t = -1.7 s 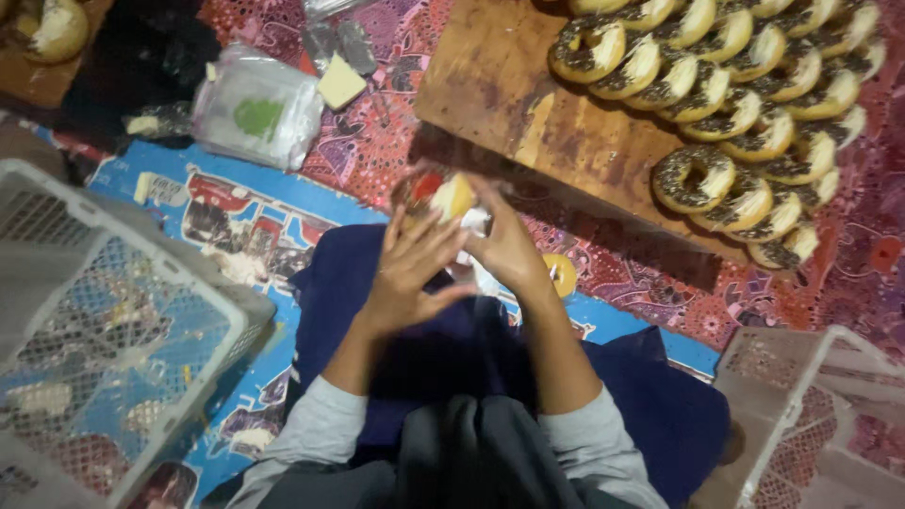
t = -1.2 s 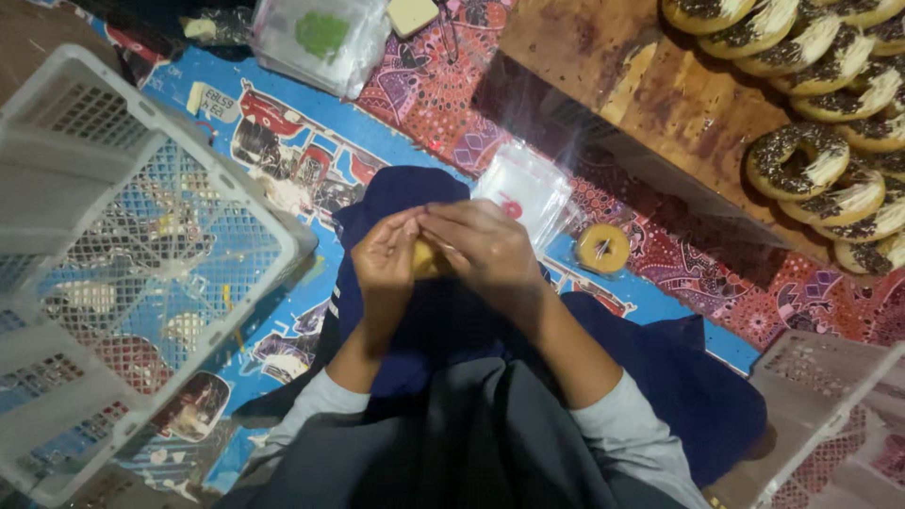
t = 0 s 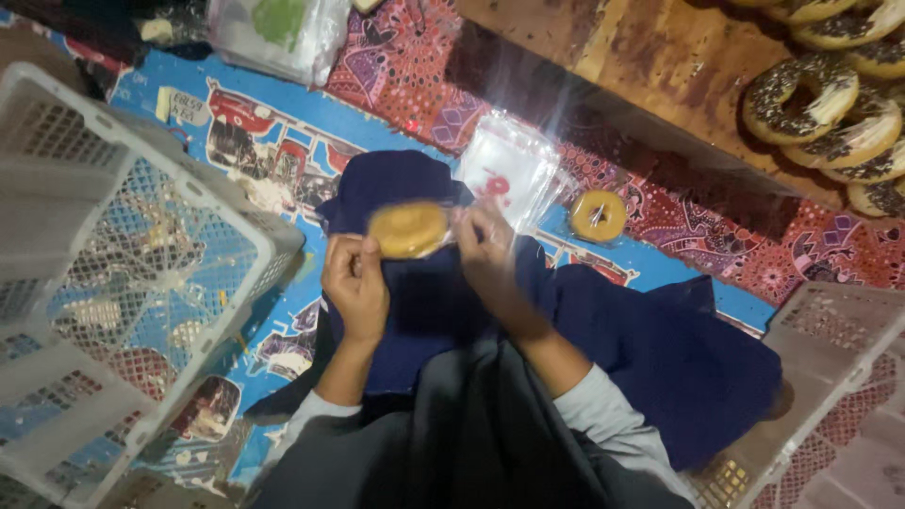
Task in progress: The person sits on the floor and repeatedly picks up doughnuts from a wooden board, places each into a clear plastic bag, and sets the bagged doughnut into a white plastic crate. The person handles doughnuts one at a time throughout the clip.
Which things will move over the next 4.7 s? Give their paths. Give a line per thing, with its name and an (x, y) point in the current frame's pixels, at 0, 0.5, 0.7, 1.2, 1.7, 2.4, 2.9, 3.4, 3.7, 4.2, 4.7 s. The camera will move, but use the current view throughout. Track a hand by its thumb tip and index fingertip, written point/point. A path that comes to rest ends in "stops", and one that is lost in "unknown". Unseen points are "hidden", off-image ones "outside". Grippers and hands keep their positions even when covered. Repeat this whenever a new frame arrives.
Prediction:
chocolate sprinkle and cream doughnut: (410, 229) (596, 203) stops
chocolate sprinkle and cream doughnut: outside outside outside outside outside (597, 13) (577, 52) (604, 58) (494, 149) (384, 257) (417, 231)
clear plastic bag with red logo: (416, 229) (592, 204) (599, 209) stops
clear plastic bag with red logo: hidden (518, 171) (511, 177) (535, 153) (574, 84) outside (543, 8) (593, 43) (485, 140) (397, 244) (425, 221)
left hand: (371, 234)/(371, 253) (518, 159)/(521, 138) (500, 165)/(507, 155) (517, 115)/(515, 68) (556, 56)/(561, 12) outside outside (610, 188)/(521, 88) (502, 197)/(504, 178) (380, 226)/(385, 212) (397, 238)/(405, 224)
right hand: (462, 217)/(465, 234) (627, 198)/(630, 190) (614, 185)/(654, 168) (566, 142)/(574, 127) (561, 119)/(577, 73) (548, 78)/outside (555, 111)/(632, 41) (558, 106)/(645, 37) (519, 196)/(526, 127) (410, 244)/(402, 225) (457, 245)/(457, 200)

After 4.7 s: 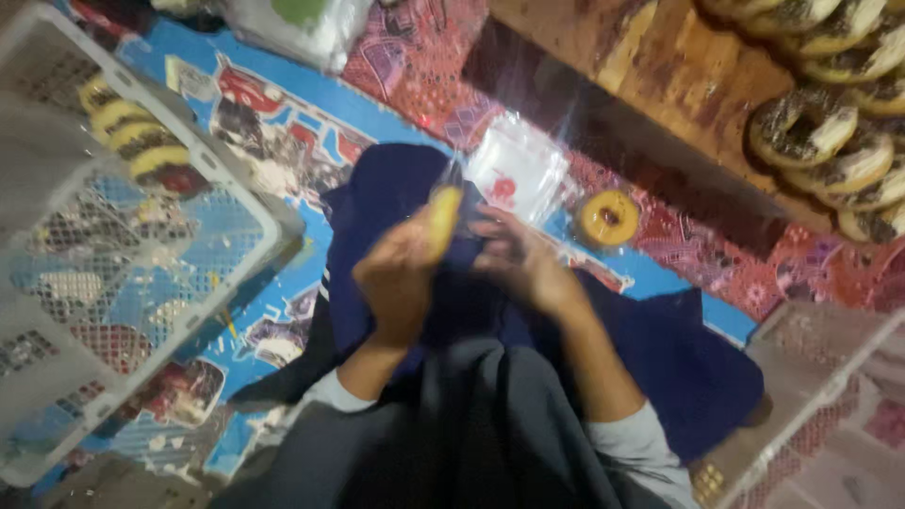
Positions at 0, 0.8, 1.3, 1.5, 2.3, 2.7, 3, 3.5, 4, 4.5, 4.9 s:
chocolate sprinkle and cream doughnut: (443, 222) (435, 194) (451, 224) (528, 232) (615, 226) (692, 280) (851, 429) hidden hidden hidden hidden
clear plastic bag with red logo: (444, 215) (431, 199) (446, 225) (516, 233) (602, 230) (668, 276) (827, 428) hidden hidden hidden hidden
clear plastic bag with red logo: hidden hidden hidden hidden hidden hidden (568, 173) (539, 174) (661, 181) (740, 236) (856, 244)
left hand: (418, 229)/(424, 216) (387, 223)/(385, 238) (414, 232)/(409, 252) (489, 235)/(483, 242) (604, 216)/(606, 212) (685, 276)/(683, 246) (681, 277)/(684, 239) (504, 144)/(509, 140) (607, 180)/(614, 112) (671, 203)/(672, 194) (722, 199)/(739, 192)
right hand: (473, 242)/(476, 198) (483, 200)/(490, 222) (550, 223)/(558, 214) (556, 244)/(562, 227) (642, 227)/(647, 216) (702, 302)/(714, 283) (877, 458)/(854, 432) (877, 440)/outside (630, 191)/(629, 184) (699, 241)/(701, 231) (777, 254)/(799, 226)

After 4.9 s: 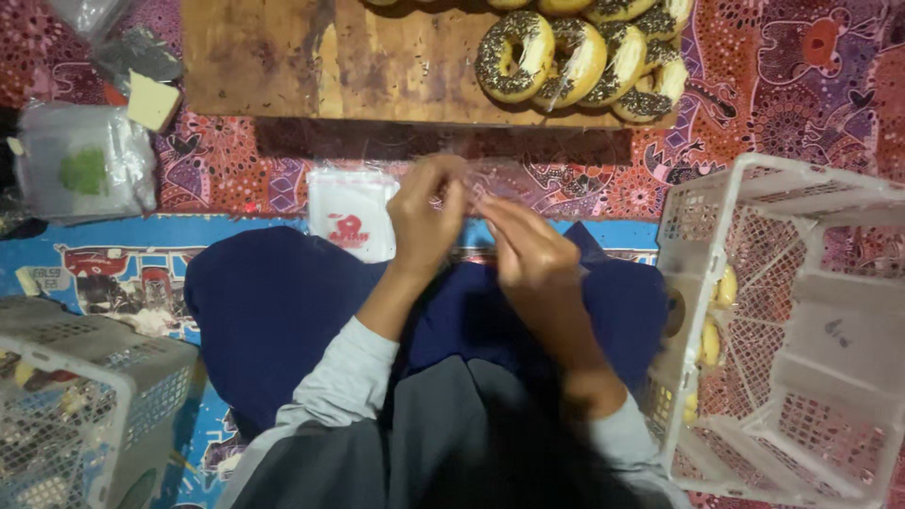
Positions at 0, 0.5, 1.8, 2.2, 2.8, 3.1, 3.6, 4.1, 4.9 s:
chocolate sprinkle and cream doughnut: (515, 57) (515, 57) (379, 166) (261, 340) (262, 320) (278, 302) (278, 322) (358, 266) (463, 222)
clear plastic bag with red logo: (474, 191) (444, 121) (354, 166) (247, 334) (245, 325) (265, 300) (271, 319) (355, 268) (463, 225)
left hand: (452, 174)/(455, 163) (396, 88)/(385, 70) (407, 268)/(391, 223) (235, 319)/(240, 315) (253, 314)/(254, 301) (248, 320)/(248, 309) (231, 324)/(254, 317) (322, 283)/(319, 282) (318, 184)/(289, 147)
right hand: (501, 203)/(493, 173) (510, 94)/(521, 75) (371, 205)/(397, 129) (258, 333)/(259, 317) (281, 286)/(255, 266) (324, 297)/(317, 251) (299, 271)/(302, 277) (381, 244)/(384, 242) (347, 198)/(347, 177)

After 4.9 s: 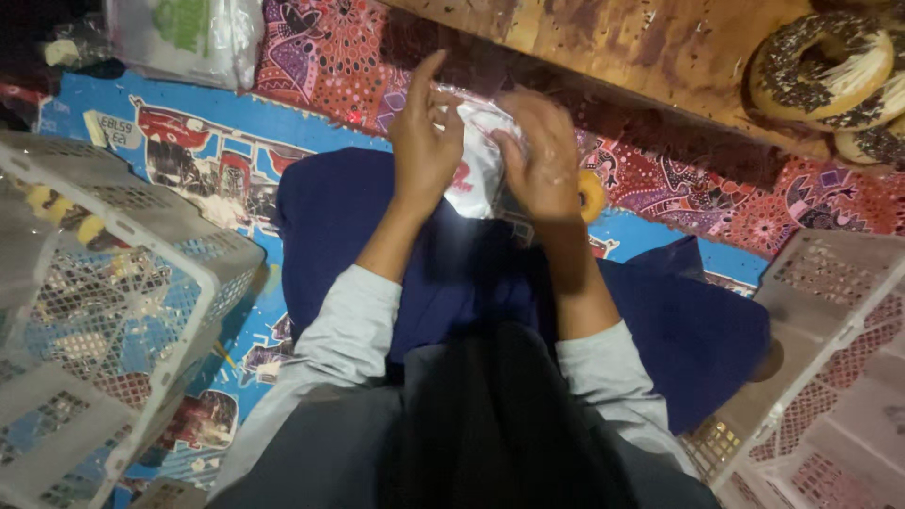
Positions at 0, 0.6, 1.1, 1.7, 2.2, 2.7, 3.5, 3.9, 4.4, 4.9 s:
chocolate sprinkle and cream doughnut: (822, 68) (822, 68) (756, 125) (650, 113) (348, 297) (335, 311) (367, 279) (366, 273) (347, 257) (563, 187)
clear plastic bag with red logo: (477, 153) (654, 151) (568, 85) (641, 101) (365, 269) (348, 292) (374, 264) (373, 261) (358, 252) (556, 189)
left hand: (450, 113)/(437, 58) (642, 93)/(631, 78) (536, 33)/(571, 38) (634, 230)/(565, 121) (315, 240)/(324, 222) (330, 253)/(347, 245) (291, 240)/(339, 228) (330, 227)/(327, 202) (296, 260)/(303, 285) (481, 158)/(475, 132)
right hand: (498, 148)/(510, 123) (648, 174)/(658, 155) (711, 172)/(813, 96) (613, 147)/(711, 76) (372, 288)/(380, 268) (337, 285)/(309, 256) (396, 243)/(374, 228) (401, 216)/(393, 234) (396, 232)/(413, 245) (591, 174)/(584, 172)

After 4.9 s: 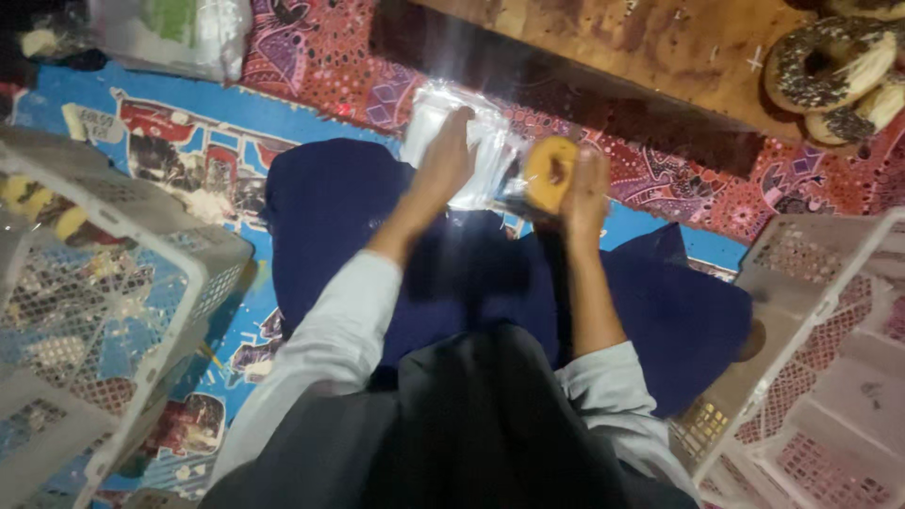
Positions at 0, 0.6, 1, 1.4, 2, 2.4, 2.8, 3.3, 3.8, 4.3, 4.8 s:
chocolate sprinkle and cream doughnut: (553, 174) (569, 182) stops
chocolate sprinkle and cream doughnut: hidden hidden hidden hidden outside (483, 12) outside (362, 191) (355, 263) (373, 240) (347, 225)
clear plastic bag with red logo: (546, 177) (565, 186) stops
clear plastic bag with red logo: (455, 144) (467, 145) (467, 129) (494, 101) outside outside outside (364, 190) (348, 260) (370, 233) (353, 224)
left hand: (474, 144)/(468, 118) (464, 149)/(467, 129) (405, 105)/(408, 67) (433, 77)/(425, 37) outside outside (505, 98)/(496, 75) (328, 200)/(333, 181) (341, 230)/(340, 219) (293, 216)/(307, 194) (295, 237)/(305, 264)
right hand: (579, 161)/(572, 160) (488, 113)/(506, 107) (463, 141)/(476, 111) (467, 143)/(471, 84) outside (470, 59)/outside (500, 63)/outside (390, 194)/(395, 164) (355, 227)/(337, 197) (398, 241)/(390, 213) (389, 212)/(399, 223)

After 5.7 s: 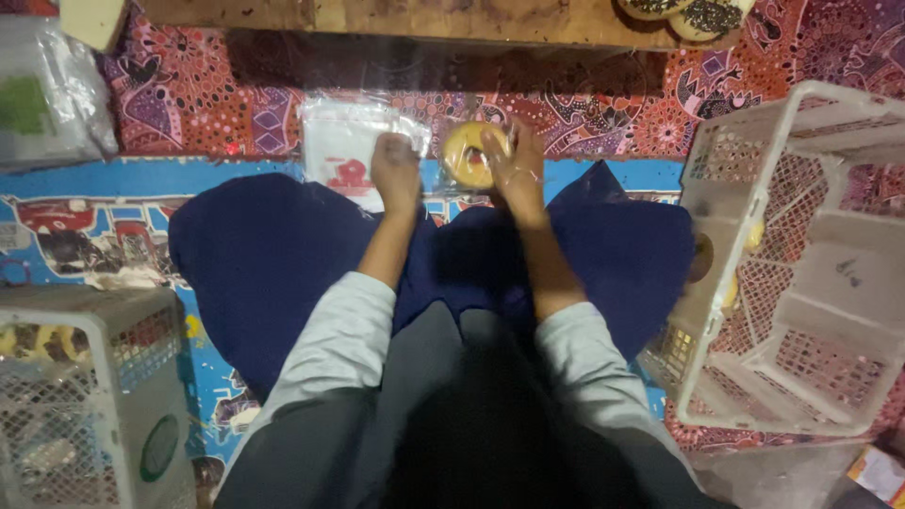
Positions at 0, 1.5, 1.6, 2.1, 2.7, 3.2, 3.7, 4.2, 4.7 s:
chocolate sprinkle and cream doughnut: (653, 4) (653, 4) (653, 4) (653, 4) (653, 4) (653, 4) (464, 49) (408, 37) (243, 244)
clear plastic bag with red logo: (356, 153) (345, 147) (348, 139) (363, 145) (485, 70) (461, 43) (433, 23) (400, 30) (255, 233)
left hand: (406, 150)/(407, 146) (322, 134)/(322, 130) (341, 145)/(335, 135) (346, 126)/(319, 106) (470, 131)/(469, 100) (403, 1)/outside (348, 2)/outside (447, 140)/(416, 97) (234, 254)/(227, 249)
right hand: (495, 140)/(506, 125) (619, 147)/(611, 138) (475, 155)/(472, 133) (399, 132)/(399, 126) (483, 114)/(478, 60) (605, 25)/outside (454, 120)/(509, 26) (417, 84)/(449, 9) (273, 236)/(266, 213)

